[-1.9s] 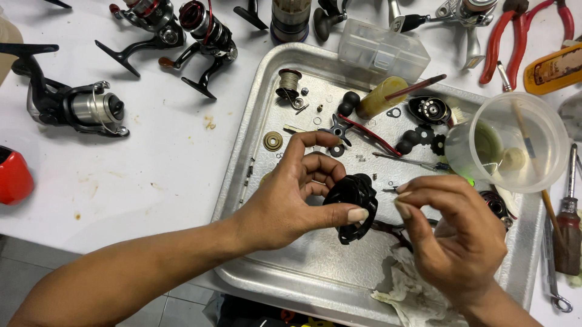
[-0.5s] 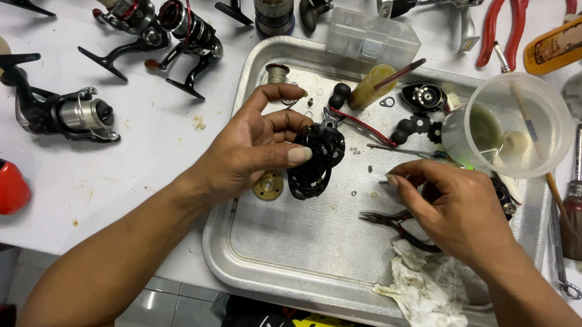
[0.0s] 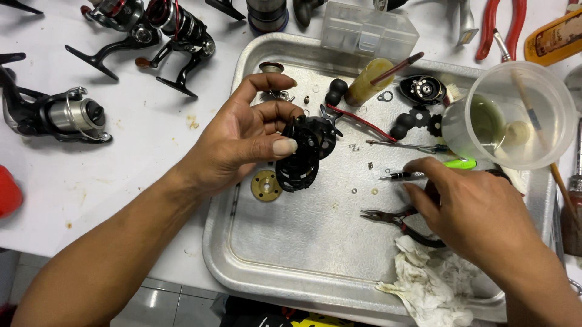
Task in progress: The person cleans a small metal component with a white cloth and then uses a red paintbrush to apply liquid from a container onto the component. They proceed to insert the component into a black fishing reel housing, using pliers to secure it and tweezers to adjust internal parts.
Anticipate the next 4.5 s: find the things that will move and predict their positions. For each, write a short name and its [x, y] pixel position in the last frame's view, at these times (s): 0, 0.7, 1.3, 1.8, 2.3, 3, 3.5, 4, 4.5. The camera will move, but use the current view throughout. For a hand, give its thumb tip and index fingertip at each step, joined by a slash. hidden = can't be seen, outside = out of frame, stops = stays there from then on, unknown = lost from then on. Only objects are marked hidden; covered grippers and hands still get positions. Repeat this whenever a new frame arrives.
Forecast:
black fishing reel housing: [304, 153] [308, 157] [321, 179] [322, 182] [323, 183] [332, 198] stops
tiny metal ring clip: [388, 171] [388, 171] [388, 171] [387, 172] [393, 170] [374, 185] [356, 198] [352, 196] [350, 198]
left hand: [287, 147]/[286, 85] [298, 150]/[292, 95] [319, 175]/[311, 117] [322, 180]/[313, 122] [321, 181]/[314, 121] [332, 197]/[323, 137] [335, 200]/[326, 138] stops
right hand: [408, 191]/[414, 170] [409, 205]/[393, 167] [404, 178]/[405, 161] [389, 173]/[391, 168] [394, 172]/[399, 166] [400, 200]/[395, 203] [359, 204]/[362, 199] [352, 204]/[360, 195] [349, 204]/[358, 197]

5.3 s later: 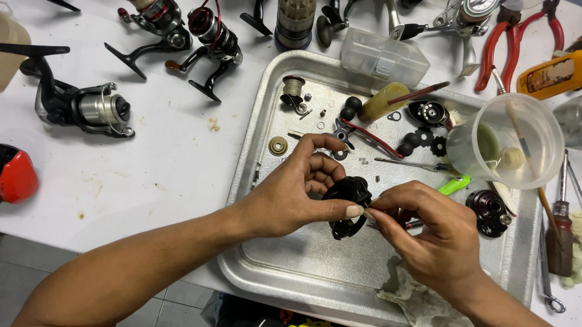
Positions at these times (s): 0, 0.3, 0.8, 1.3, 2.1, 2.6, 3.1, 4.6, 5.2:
right hand: [367, 213]/[374, 209] [373, 216]/[377, 208] [381, 213]/[386, 201] [375, 219]/[380, 199] [370, 215]/[373, 199] [369, 214]/[373, 202] [368, 216]/[374, 201] [374, 213]/[375, 196] [375, 216]/[377, 195]

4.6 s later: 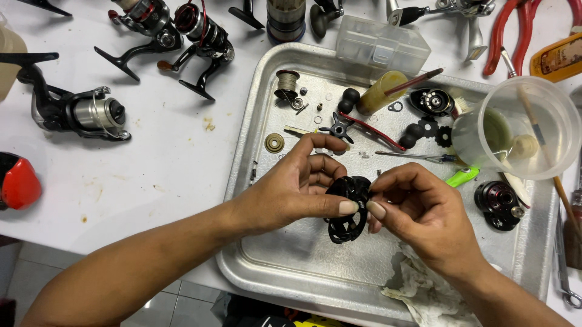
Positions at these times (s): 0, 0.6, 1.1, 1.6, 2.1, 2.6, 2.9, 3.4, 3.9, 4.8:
black fishing reel housing: [348, 209] [348, 207] [349, 206] [348, 205] [348, 205] [348, 205] [348, 203] [349, 204] [349, 203] [345, 196]
left hand: [346, 208]/[346, 151] [347, 211]/[343, 148] [347, 206]/[341, 147] [348, 203]/[342, 144] [345, 203]/[340, 143] [346, 202]/[341, 142] [348, 204]/[341, 142] [349, 208]/[344, 142] [348, 202]/[344, 143] [340, 188]/[334, 136]
right hand: [374, 209]/[375, 191] [375, 211]/[377, 190] [373, 207]/[376, 189] [371, 205]/[375, 189] [375, 210]/[377, 190] [367, 216]/[375, 189] [366, 214]/[373, 188] [366, 212]/[370, 190] [368, 212]/[372, 190] [430, 196]/[432, 183]

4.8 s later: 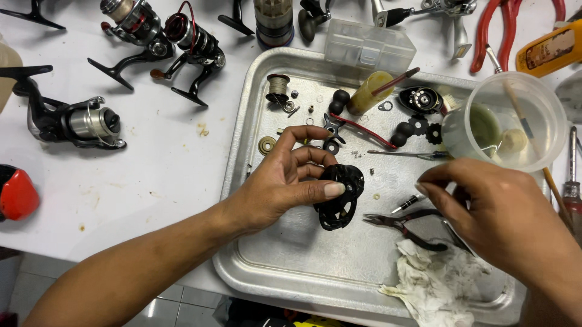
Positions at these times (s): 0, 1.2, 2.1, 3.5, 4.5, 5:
metal tweezers: [457, 236] [427, 206] [387, 211] [381, 214] [381, 216] [385, 219]
right hand: [424, 193]/[425, 180] [441, 212]/[454, 199] [399, 228]/[404, 213] [394, 230]/[400, 216] [391, 235]/[394, 215] [396, 242]/[397, 220]

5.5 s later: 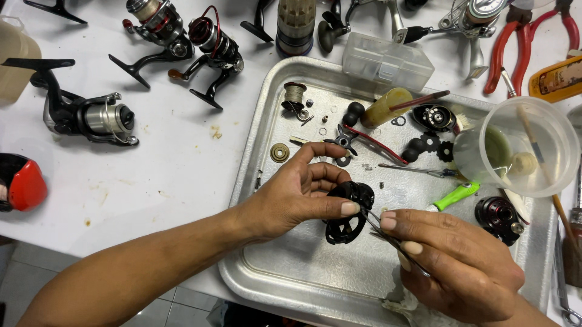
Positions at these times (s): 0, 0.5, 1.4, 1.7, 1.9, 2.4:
metal tweezers: [396, 241] [393, 240] [393, 242] [393, 244] [392, 243] [405, 249]

